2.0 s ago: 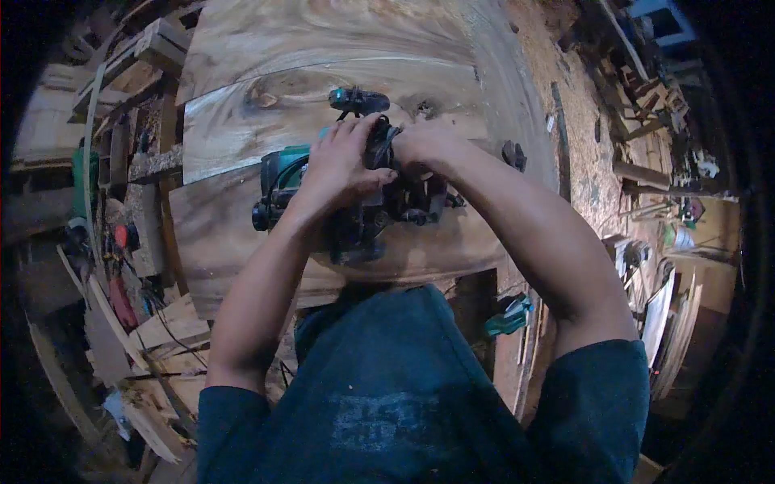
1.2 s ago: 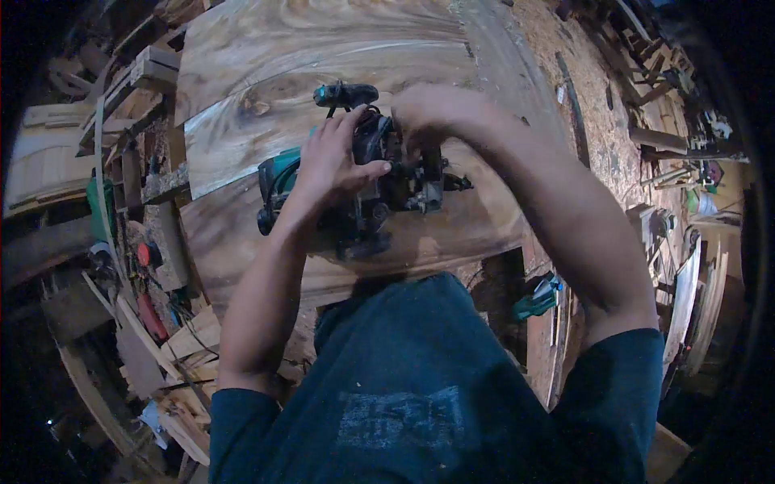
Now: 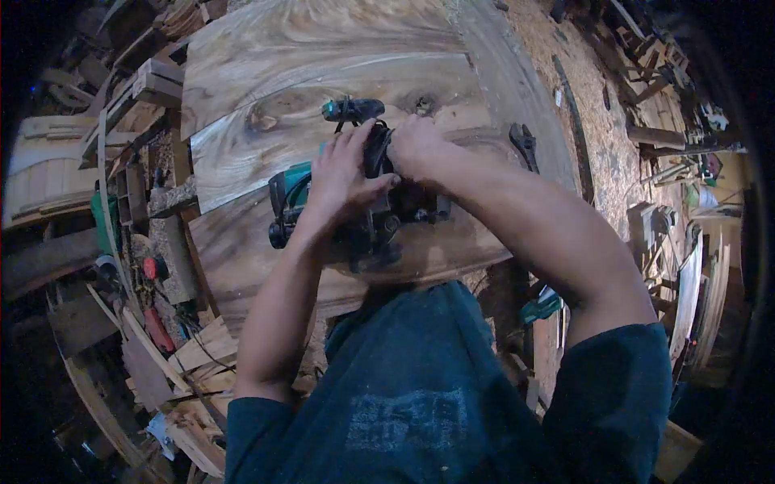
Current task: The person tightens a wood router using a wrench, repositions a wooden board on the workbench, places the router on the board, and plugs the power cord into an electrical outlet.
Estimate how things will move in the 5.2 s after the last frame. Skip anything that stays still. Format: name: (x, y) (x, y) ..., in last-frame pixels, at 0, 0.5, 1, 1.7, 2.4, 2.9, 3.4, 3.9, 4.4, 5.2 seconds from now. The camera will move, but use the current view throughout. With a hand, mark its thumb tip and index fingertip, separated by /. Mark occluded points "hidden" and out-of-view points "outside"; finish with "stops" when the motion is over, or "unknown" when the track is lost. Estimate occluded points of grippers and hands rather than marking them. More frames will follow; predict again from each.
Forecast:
adjustable metal wrench: (528, 155) (528, 155) (528, 155) (528, 155) (528, 155) (528, 155) (528, 155) (528, 155) (528, 155) (531, 175)
right hand: (407, 157)/(403, 149) (401, 159)/(403, 155) (409, 164)/(400, 143) (400, 165)/(403, 153) (404, 163)/(403, 154) (390, 146)/(396, 142) (406, 148)/(405, 144) (406, 157)/(404, 153) (403, 163)/(401, 158) (512, 116)/(520, 105)

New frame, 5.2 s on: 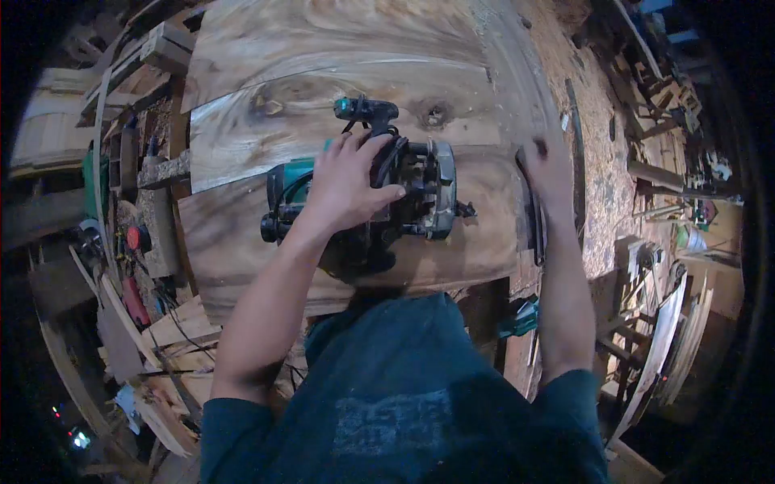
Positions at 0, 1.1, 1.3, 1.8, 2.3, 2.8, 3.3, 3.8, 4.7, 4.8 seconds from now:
adjustable metal wrench: (535, 206) (594, 142) (583, 189) (423, 256) (398, 254) (411, 116) (431, 115) (410, 272) (418, 96) (432, 94)
right hand: (526, 143)/(535, 133) (664, 162)/(634, 144) unknown

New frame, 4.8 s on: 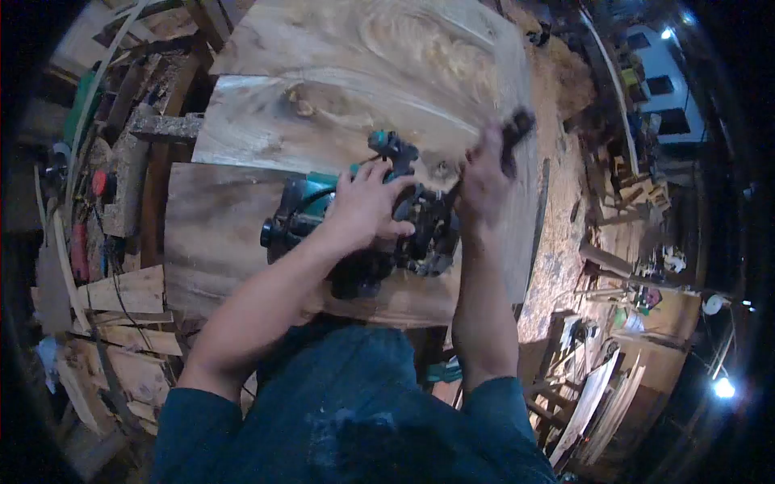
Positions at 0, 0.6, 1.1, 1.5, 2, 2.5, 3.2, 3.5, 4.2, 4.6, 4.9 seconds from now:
adjustable metal wrench: (480, 166) (441, 146) (493, 253) (416, 298) (412, 297) (449, 151) (451, 297) (428, 299) (408, 298) (481, 215) (446, 152)
right hand: (477, 136)/(472, 140) (448, 83)/(437, 113) (564, 367)/(530, 266) (357, 389)/(399, 345) (361, 357)/(390, 341) (450, 83)/(445, 116) (465, 388)/(460, 328) (400, 328)/(416, 331) (352, 358)/(389, 340) (446, 187)/(451, 193) (449, 86)/(445, 110)

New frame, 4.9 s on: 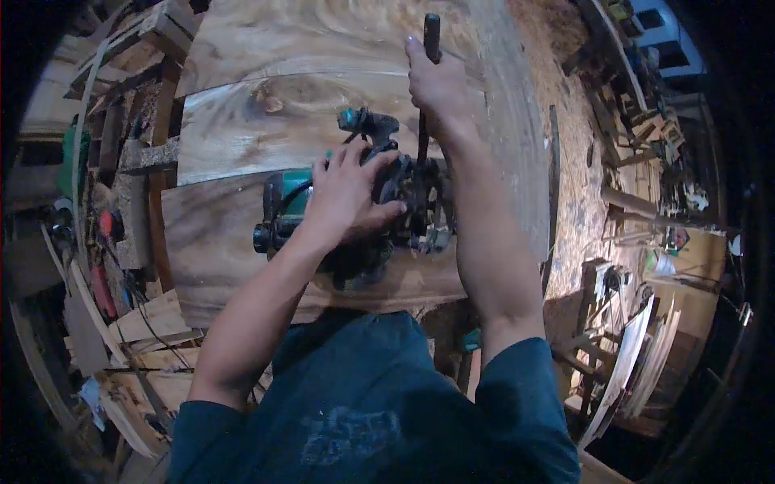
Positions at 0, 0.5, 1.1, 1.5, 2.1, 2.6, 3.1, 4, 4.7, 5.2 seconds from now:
adjustable metal wrench: (424, 115) (470, 240) (402, 281) (412, 287) (398, 283) (429, 118) (485, 156) (408, 286) (410, 282) (464, 201)
right hand: (408, 44)/(412, 70) (568, 262)/(516, 250) (351, 342)/(380, 327) (399, 321)/(412, 320) (381, 325)/(393, 322) (413, 46)/(415, 80) (580, 76)/(533, 104) (400, 358)/(412, 308) (395, 335)/(407, 314) (516, 151)/(488, 181)

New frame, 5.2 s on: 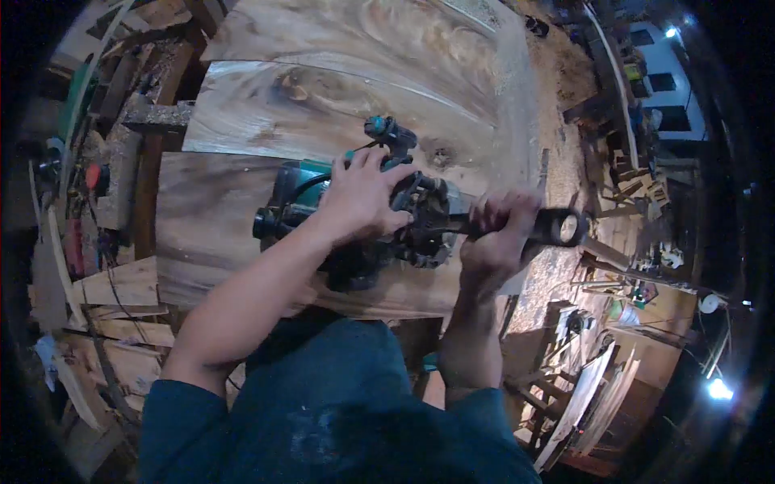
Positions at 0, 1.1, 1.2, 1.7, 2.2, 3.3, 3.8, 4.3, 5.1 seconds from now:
adjustable metal wrench: (484, 224) (545, 190) (525, 237) (425, 292) (412, 291) (459, 289) (413, 296) (434, 283) (523, 220)
right hand: (537, 191)/(507, 211) (645, 161)/(594, 159) (621, 247)/(566, 227) (418, 376)/(418, 324) (364, 344)/(393, 327) (511, 365)/(490, 318) (363, 345)/(391, 338) (394, 300)/(420, 291) (611, 204)/(576, 208)

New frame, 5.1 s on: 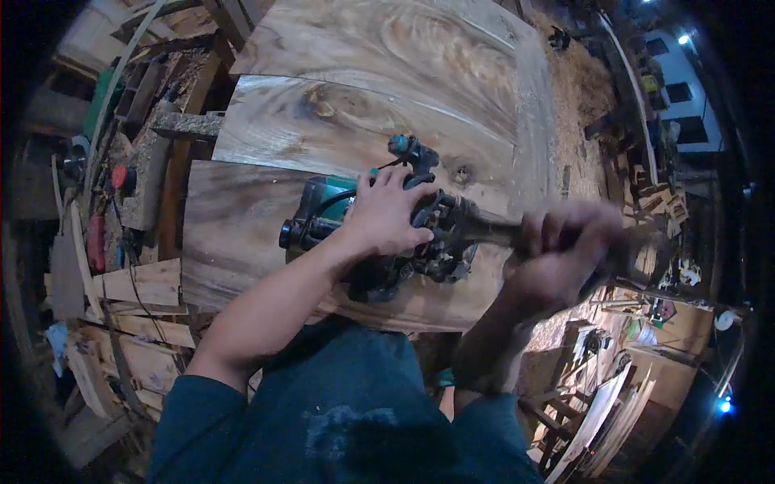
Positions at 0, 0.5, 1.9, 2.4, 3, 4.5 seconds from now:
adjustable metal wrench: (533, 236) (445, 309) (541, 226) (458, 304) (437, 300) (428, 308)
right hand: (616, 220)/(583, 225) (420, 383)/(435, 338) (627, 199)/(592, 195) (447, 361)/(465, 314) (407, 335)/(427, 321) (380, 341)/(409, 334)

